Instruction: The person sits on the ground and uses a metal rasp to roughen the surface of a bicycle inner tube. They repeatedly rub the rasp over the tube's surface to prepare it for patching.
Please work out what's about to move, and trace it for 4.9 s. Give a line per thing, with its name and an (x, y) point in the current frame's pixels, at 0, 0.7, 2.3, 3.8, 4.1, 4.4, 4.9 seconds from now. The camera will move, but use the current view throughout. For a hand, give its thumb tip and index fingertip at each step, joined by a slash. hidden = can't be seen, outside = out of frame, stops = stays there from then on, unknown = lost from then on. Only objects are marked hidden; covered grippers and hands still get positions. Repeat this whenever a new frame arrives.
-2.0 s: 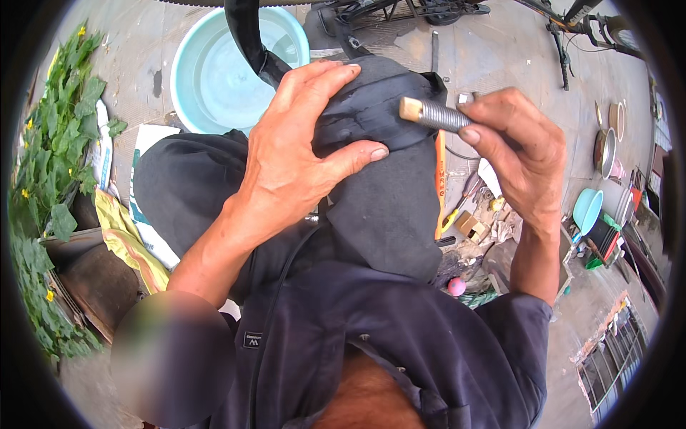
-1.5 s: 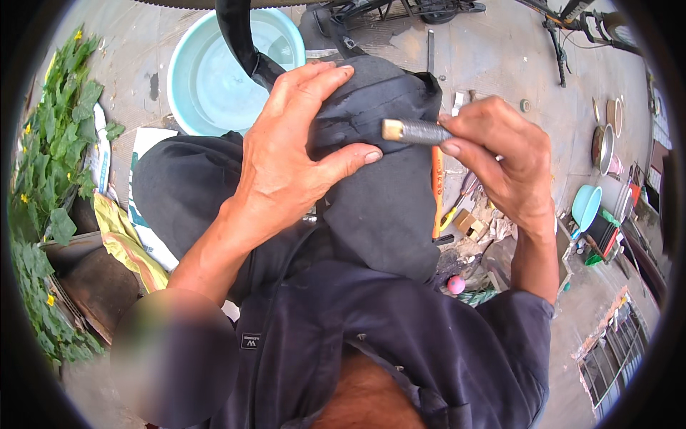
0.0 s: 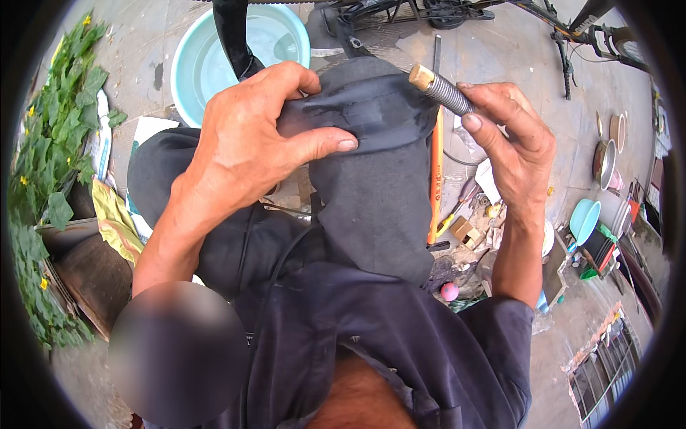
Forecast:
metal rasp with wooden handle: (459, 104) (413, 119) (462, 129) (356, 39) (466, 32) (449, 92) (366, 72)
black bicycle inner tube: (359, 113) (339, 112) (380, 116) (277, 54) (320, 57) (326, 55) (317, 59)
left hand: (338, 145)/(310, 93) (336, 146)/(305, 97) (352, 161)/(308, 143) (313, 95)/(348, 60) (354, 93)/(383, 51) (355, 83)/(388, 38) (358, 94)/(383, 43)
right hand: (461, 120)/(462, 88) (435, 131)/(422, 104) (442, 101)/(441, 110) (342, 4)/(324, 19) (448, 34)/(458, 4) (441, 106)/(463, 62) (366, 97)/(371, 19)

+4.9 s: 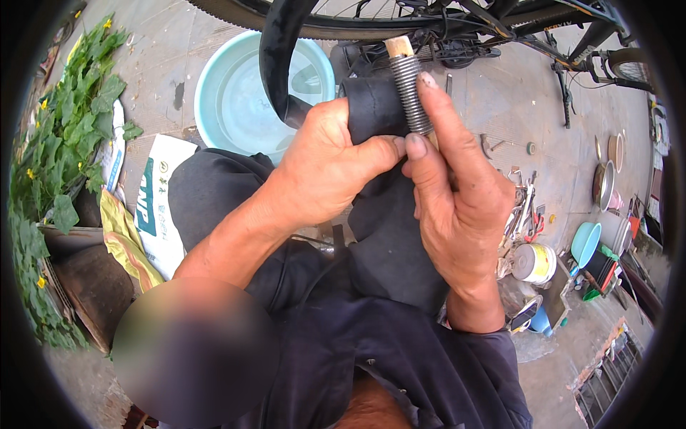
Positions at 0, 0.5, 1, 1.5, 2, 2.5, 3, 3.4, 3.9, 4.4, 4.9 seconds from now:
metal rasp with wooden handle: (419, 125) (413, 146) (448, 162) (456, 136) (430, 136) (479, 136) (444, 148) (433, 140) (488, 135) (480, 137) (429, 143)
black bicycle inner tube: (372, 107) (367, 110) (378, 109) (387, 113) (379, 112) (379, 107) (377, 108) (375, 110) (379, 109) (370, 98) (361, 91)
left hand: (409, 143)/(427, 97) (406, 140)/(421, 92) (403, 139)/(423, 100) (403, 145)/(432, 113) (403, 144)/(424, 106) (408, 142)/(424, 92) (402, 140)/(421, 102) (407, 141)/(434, 104) (407, 139)/(425, 97) (401, 137)/(414, 85) (398, 126)/(414, 69)
right hand: (415, 146)/(427, 81) (421, 162)/(428, 105) (446, 173)/(452, 118) (446, 155)/(452, 94) (434, 154)/(429, 98) (489, 156)/(483, 114) (444, 194)/(461, 137) (445, 182)/(450, 123) (471, 185)/(490, 128) (469, 189)/(487, 134) (445, 179)/(448, 130)

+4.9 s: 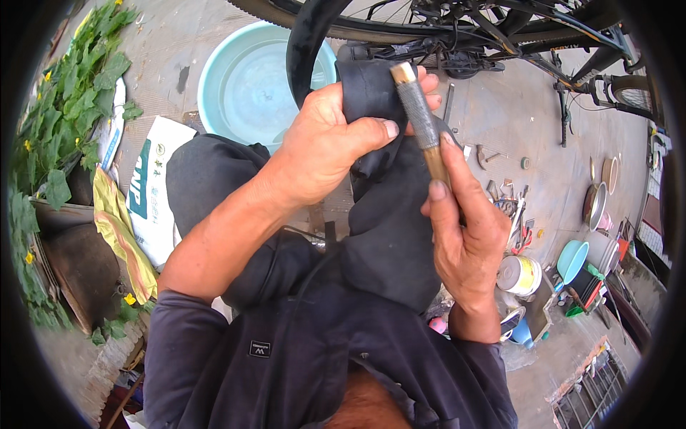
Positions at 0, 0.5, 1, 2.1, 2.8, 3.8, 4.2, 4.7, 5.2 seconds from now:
metal rasp with wooden handle: (429, 146) (432, 153) (451, 129) (502, 128) (429, 98) (397, 102) (405, 105) (455, 121) (408, 131)
black bicycle inner tube: (369, 91) (371, 96) (381, 98) (364, 87) (353, 77) (348, 88) (353, 86) (374, 91) (360, 90)
left hand: (402, 127)/(421, 75) (406, 129)/(422, 78) (397, 140)/(418, 85) (388, 114)/(402, 89) (373, 107)/(390, 85) (383, 104)/(397, 91) (383, 114)/(397, 99) (388, 115)/(404, 90) (381, 115)/(401, 86)
right hand: (441, 182)/(448, 135) (439, 182)/(445, 135) (452, 168)/(462, 119) (492, 159)/(502, 122) (432, 147)/(441, 94) (431, 153)/(416, 112) (440, 155)/(422, 113) (447, 179)/(463, 128) (417, 183)/(422, 133)

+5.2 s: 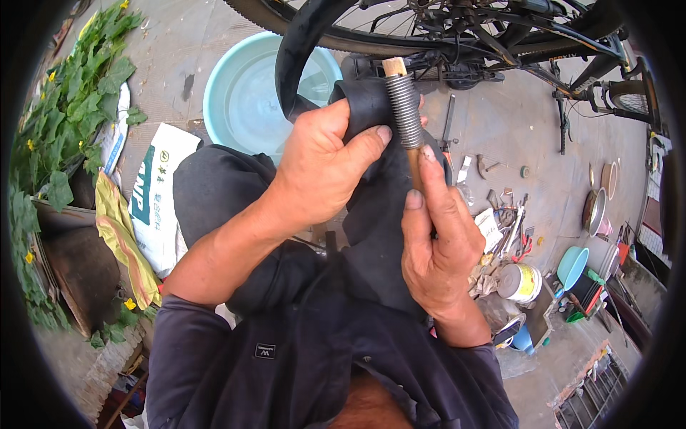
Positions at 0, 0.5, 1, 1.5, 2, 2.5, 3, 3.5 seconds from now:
metal rasp with wooden handle: (412, 145) (410, 131) (418, 114) (417, 111) (415, 127) (455, 148) (422, 137) (413, 115)
black bicycle inner tube: (367, 105) (364, 106) (369, 100) (369, 95) (367, 97) (388, 112) (377, 111) (378, 114)
left hand: (386, 129)/(405, 101) (385, 130)/(402, 104) (381, 128)/(402, 96) (383, 124)/(401, 95) (388, 126)/(409, 90) (403, 146)/(420, 115) (391, 143)/(416, 116) (385, 143)/(412, 121)
right hand: (420, 194)/(425, 147) (417, 188)/(422, 139) (424, 174)/(433, 126) (426, 171)/(432, 122) (423, 179)/(435, 133) (455, 194)/(473, 153) (431, 193)/(435, 148) (432, 174)/(427, 125)

